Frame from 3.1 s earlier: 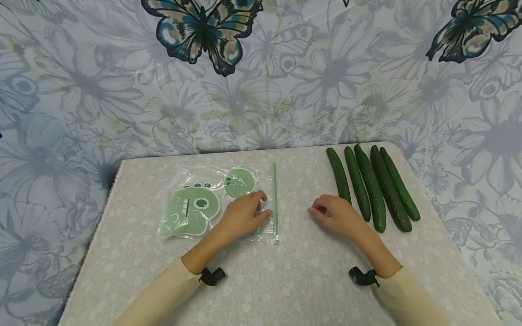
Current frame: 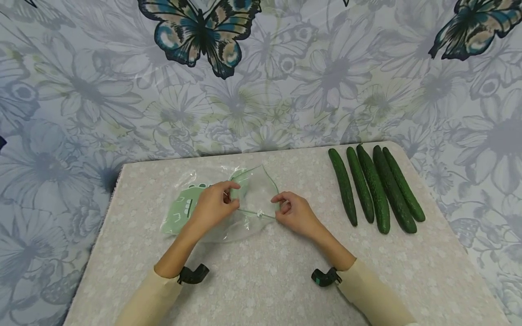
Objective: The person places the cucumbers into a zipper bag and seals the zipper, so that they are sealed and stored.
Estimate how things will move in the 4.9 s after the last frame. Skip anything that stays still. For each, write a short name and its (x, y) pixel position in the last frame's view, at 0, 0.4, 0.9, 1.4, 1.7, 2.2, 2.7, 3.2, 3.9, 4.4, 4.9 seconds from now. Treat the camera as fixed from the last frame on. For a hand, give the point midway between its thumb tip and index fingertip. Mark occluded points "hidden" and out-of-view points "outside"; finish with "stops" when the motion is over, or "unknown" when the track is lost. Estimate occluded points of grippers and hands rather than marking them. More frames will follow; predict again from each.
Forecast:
green cucumber: (345, 186) (345, 186) (345, 186) (345, 186) (345, 186) (345, 186) (344, 185) (351, 180) (364, 174) (354, 172) (338, 179)
left hand: (233, 194) (225, 188) (237, 192) (244, 191) stops
right hand: (268, 208) (267, 211) (266, 205) (292, 202) (318, 199) (345, 203) (344, 211) (354, 201) (377, 185) (371, 184) (363, 187)

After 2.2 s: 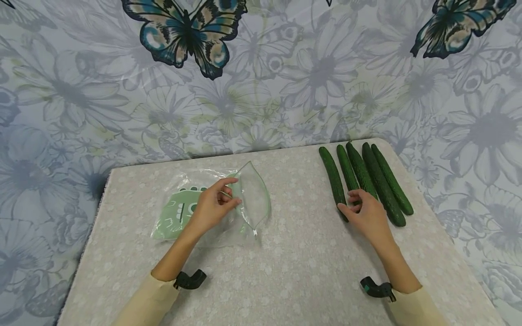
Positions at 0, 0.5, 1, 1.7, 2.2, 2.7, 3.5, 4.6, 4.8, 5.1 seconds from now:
green cucumber: (335, 182) (335, 182) (341, 176) (354, 170) (344, 169) (329, 175) (294, 198) (255, 205) (247, 209) (249, 210)
left hand: (234, 190) (233, 190) (233, 190) (233, 191) (234, 190) (234, 188) (237, 186) (241, 180) stops
right hand: (336, 200) (336, 207) (345, 197) (366, 181) (360, 180) (353, 183) (316, 200) (275, 204) (269, 207) (273, 209)

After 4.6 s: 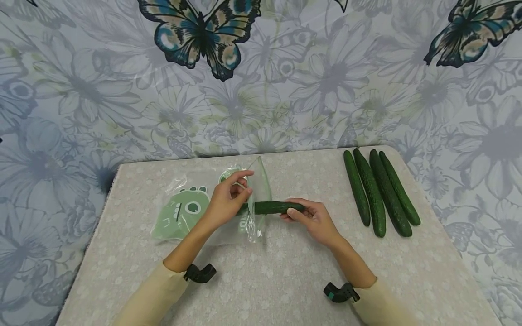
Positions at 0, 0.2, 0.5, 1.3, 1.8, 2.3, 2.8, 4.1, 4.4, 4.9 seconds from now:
clear zipper bag with green cartoon print: (214, 205) (214, 204) (214, 205) (212, 209) (205, 210) (205, 210) (203, 214) stops
green cucumber: (259, 207) (251, 211) (254, 212) (237, 217) (221, 224) (214, 227) (214, 235) stops
green cucumber: (357, 187) (357, 187) (357, 187) (357, 187) (357, 187) (357, 187) (357, 187) (359, 186) (368, 182) (379, 178)
left hand: (247, 182) (247, 181) (245, 184) (249, 184) (248, 184) (248, 187) (236, 197) (226, 197) stops
right hand: (280, 207) (273, 210) (278, 212) (260, 208) (250, 217) (249, 224) (293, 218) (360, 208) (373, 197) (390, 187)

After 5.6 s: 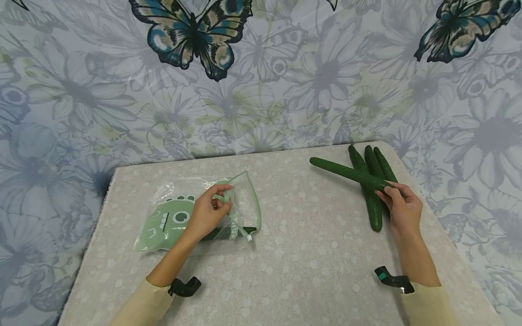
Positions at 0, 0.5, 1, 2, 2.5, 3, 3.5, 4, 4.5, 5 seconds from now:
green cucumber: (352, 174) (332, 186) (311, 195) (274, 208) (258, 210) (239, 216) (237, 216) (224, 219) (215, 222) (211, 223)
right hand: (377, 184) (361, 188) (339, 191) (299, 201) (287, 205) (264, 211) (260, 211) (252, 214) (236, 218) (253, 218)

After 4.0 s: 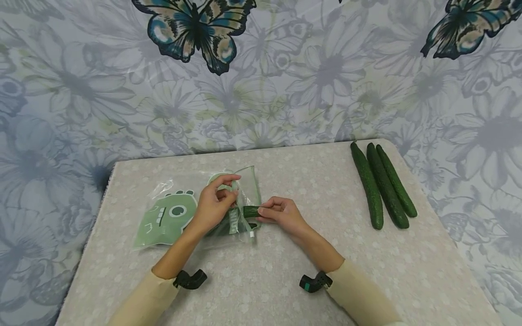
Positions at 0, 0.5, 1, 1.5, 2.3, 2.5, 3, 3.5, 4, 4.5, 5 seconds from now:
green cucumber: (225, 216) (215, 218) stops
green cucumber: (369, 184) (369, 184) (369, 184) (369, 184) (370, 184) (370, 184) (371, 183) (384, 179) (385, 177) (376, 178) (362, 186)
right hand: (253, 210) (237, 214) (254, 215) (314, 210) (369, 210) (370, 212) (374, 212) (395, 200) (407, 195) (409, 194) (401, 194)

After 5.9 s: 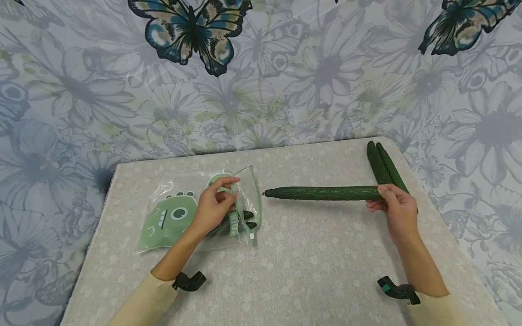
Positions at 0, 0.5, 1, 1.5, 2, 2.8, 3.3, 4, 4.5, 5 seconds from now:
green cucumber: (328, 193) (312, 195) (291, 196) (268, 198) (253, 199) (224, 201) (208, 204) (201, 204) (198, 206) (197, 207)
right hand: (370, 188) (350, 186) (330, 185) (306, 188) (291, 190) (260, 192) (245, 195) (242, 198) (239, 199) (244, 205)

